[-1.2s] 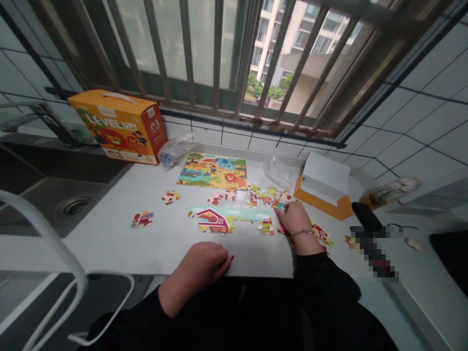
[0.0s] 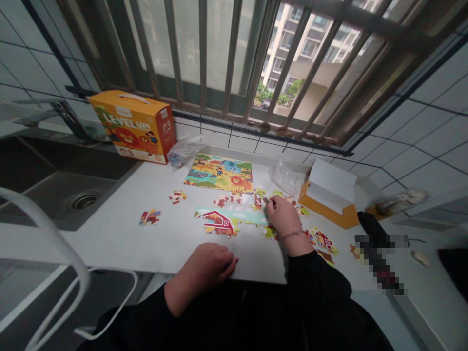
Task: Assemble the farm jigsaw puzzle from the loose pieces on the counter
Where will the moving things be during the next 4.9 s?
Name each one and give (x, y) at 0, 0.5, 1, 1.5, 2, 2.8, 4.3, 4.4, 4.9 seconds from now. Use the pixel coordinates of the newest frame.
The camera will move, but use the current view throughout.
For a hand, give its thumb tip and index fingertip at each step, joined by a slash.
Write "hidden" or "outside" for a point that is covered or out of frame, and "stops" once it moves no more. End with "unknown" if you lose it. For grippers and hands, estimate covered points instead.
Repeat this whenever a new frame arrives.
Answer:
farmer head puzzle piece: (259, 202) (259, 202) (257, 203) (231, 242) (231, 241) stops
farmer overalls puzzle piece: hidden hidden hidden (279, 206) (279, 206) (277, 212) (229, 254) (229, 254) (232, 244)
left hand: (235, 260)/(224, 268) (235, 260)/(224, 267) (235, 261)/(224, 268) (222, 256)/(230, 249) (224, 255)/(232, 244) (223, 255)/(232, 245) (221, 265)/(228, 254) (221, 265)/(228, 253) (230, 233)/(235, 219)
right hand: (271, 202)/(270, 205) (256, 204)/(264, 202) (257, 210)/(259, 201) (241, 248)/(235, 244) (240, 249)/(232, 243) (273, 217)/(274, 213) (233, 268)/(230, 263) stops

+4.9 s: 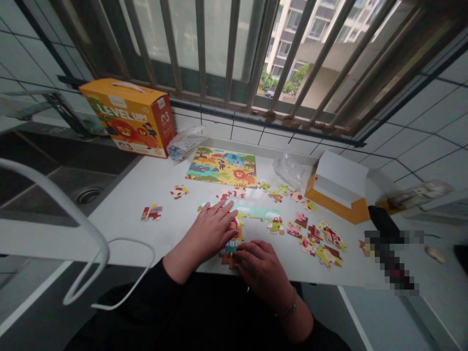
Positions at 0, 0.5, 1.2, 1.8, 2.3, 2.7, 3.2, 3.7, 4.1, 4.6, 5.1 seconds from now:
red and white puzzle piece: (222, 196) (182, 189) stops
yellow and brown puzzle piece: (179, 191) (160, 190) (151, 188) stops
barn door puzzle piece: (314, 233) (314, 233) (314, 233) (314, 233) (314, 233) (314, 233) (314, 233) (314, 233) (313, 230) (311, 229) (298, 224)
left hand: (233, 229)/(237, 214) (203, 211)/(200, 200) (234, 249)/(241, 231) (223, 239)/(233, 231) (228, 242)/(234, 229) (229, 241)/(234, 229) (228, 242)/(234, 228) (228, 243)/(235, 230) (227, 238)/(233, 230) (200, 225)/(198, 227) (204, 226)/(203, 229)
right hand: (237, 264)/(233, 258) (237, 264)/(233, 258) (243, 257)/(238, 253) (247, 256)/(244, 256) (320, 251)/(323, 246) (317, 254)/(318, 249) (327, 240)/(334, 236) (329, 234)/(338, 231) (310, 232)/(321, 236) (306, 228)/(319, 234) (294, 229)/(300, 222)

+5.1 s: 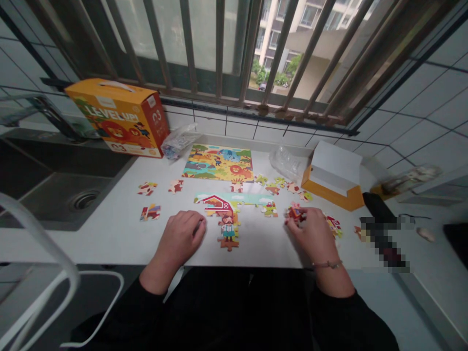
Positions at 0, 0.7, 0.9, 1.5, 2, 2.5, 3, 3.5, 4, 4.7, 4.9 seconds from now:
barn door puzzle piece: (295, 214) (214, 221) (213, 222) (213, 222) (214, 221) (214, 221) (221, 218) stops
barn window puzzle piece: (333, 225) (333, 225) (333, 225) (333, 225) (333, 225) (333, 225) (333, 225) (331, 221) (335, 215) (214, 217) (212, 219)
left hand: (203, 223)/(203, 225) (208, 226)/(209, 225) (208, 227)/(210, 225) (210, 228)/(214, 223) (210, 229)/(215, 222) (211, 229)/(215, 224) (212, 232)/(216, 223) (211, 231)/(217, 223) (210, 229)/(214, 223) (211, 230)/(215, 223) (207, 229)/(212, 222)
right hand: (291, 219)/(297, 213) (214, 228)/(213, 206) (213, 232)/(212, 210) (217, 229)/(213, 227) (228, 230)/(217, 223) (222, 233)/(216, 231) (289, 214)/(287, 210) (327, 224)/(333, 221) (333, 210)/(333, 212) (219, 225)/(216, 228) (222, 226)/(215, 227)

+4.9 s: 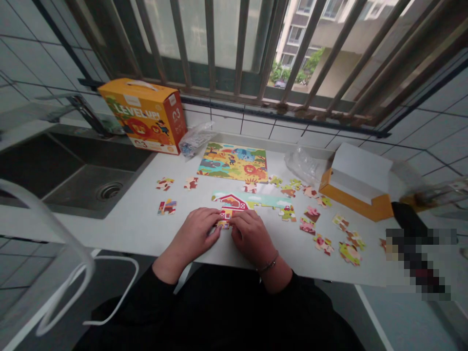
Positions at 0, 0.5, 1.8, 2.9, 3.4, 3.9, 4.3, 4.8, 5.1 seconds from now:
barn window puzzle piece: (226, 217) (217, 216) (217, 204) hidden hidden (226, 201) stops
pink pig puzzle piece: (307, 226) (307, 226) (307, 226) (307, 226) (307, 226) (309, 225) (310, 227) (288, 224) (267, 228)
left hand: (219, 227)/(224, 221) (211, 223)/(217, 217) (216, 210)/(217, 202) (221, 217)/(227, 206) (226, 220)/(230, 206) (232, 219)/(234, 205) (231, 219)/(233, 206) (230, 219)/(234, 206) (219, 209)/(220, 206)
right hand: (235, 226)/(227, 225) (232, 232)/(221, 227) (232, 229)/(223, 226) (233, 228)/(224, 228) (240, 235)/(231, 229) (311, 236)/(309, 229) (310, 229)/(314, 225) (293, 229)/(289, 226) (275, 229)/(274, 225)

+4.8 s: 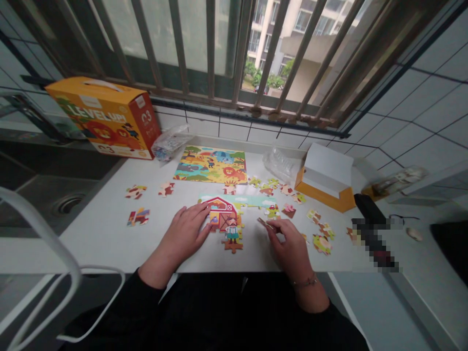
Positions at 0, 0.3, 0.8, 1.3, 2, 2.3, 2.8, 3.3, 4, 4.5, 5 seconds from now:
pink pig puzzle piece: (266, 224) (247, 229) (251, 228) (250, 231) (223, 246) (224, 245) (250, 242) (275, 239) stops
barn wall puzzle piece with purple patch: (139, 216) (139, 216) (139, 216) (139, 216) (139, 216) (139, 216) (139, 216) (157, 219) (180, 223) (185, 232) (192, 234)
green and cream puzzle piece: (322, 244) (322, 244) (322, 244) (322, 244) (322, 244) (322, 244) (322, 244) (322, 244) (326, 245) (326, 245) (308, 240)
left hand: (210, 224)/(213, 211) (196, 215)/(198, 212) (201, 217)/(200, 220) (214, 235)/(212, 221) (219, 253)/(221, 250) (219, 252)/(223, 246) (219, 249)/(223, 249) (162, 220)/(159, 207) (188, 226)/(183, 218) (192, 242)/(189, 224) (196, 241)/(197, 228)
right hand: (270, 228)/(267, 226) (254, 230)/(254, 226) (257, 229)/(258, 231) (259, 231)/(260, 233) (228, 248)/(228, 244) (228, 248)/(226, 246) (251, 240)/(249, 239) (284, 235)/(284, 236) (323, 252)/(331, 242) (324, 254)/(335, 246) (307, 249)/(317, 243)

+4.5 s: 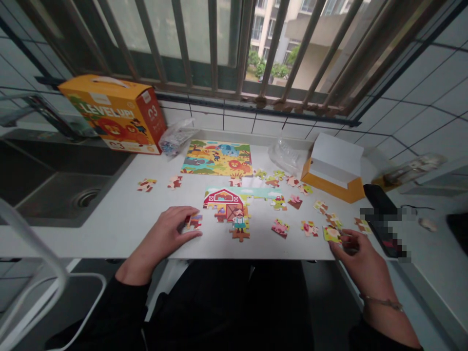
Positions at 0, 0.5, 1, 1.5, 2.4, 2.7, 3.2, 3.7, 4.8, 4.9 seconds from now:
barn wall puzzle piece with purple patch: (194, 221) (200, 223) (212, 211) stops
green and cream puzzle piece: (332, 234) (313, 228) (282, 224) (281, 223) (223, 233) (209, 231) (209, 232) (210, 231) stops
left hand: (201, 230)/(197, 214) (205, 230)/(205, 218) (212, 221)/(216, 215) (214, 223)/(218, 217) (215, 246)/(219, 231) (201, 238)/(207, 227) (206, 243)/(215, 228) (209, 240)/(215, 230) (212, 238)/(214, 226) (212, 238)/(215, 226)
right hand: (330, 242)/(341, 234) (313, 237)/(323, 232) (284, 232)/(289, 227) (283, 232)/(287, 229) (223, 246)/(226, 243) (230, 238)/(230, 236) (227, 241)/(227, 241) (224, 242)/(225, 243) (332, 230)/(336, 230) (329, 231)/(334, 231)

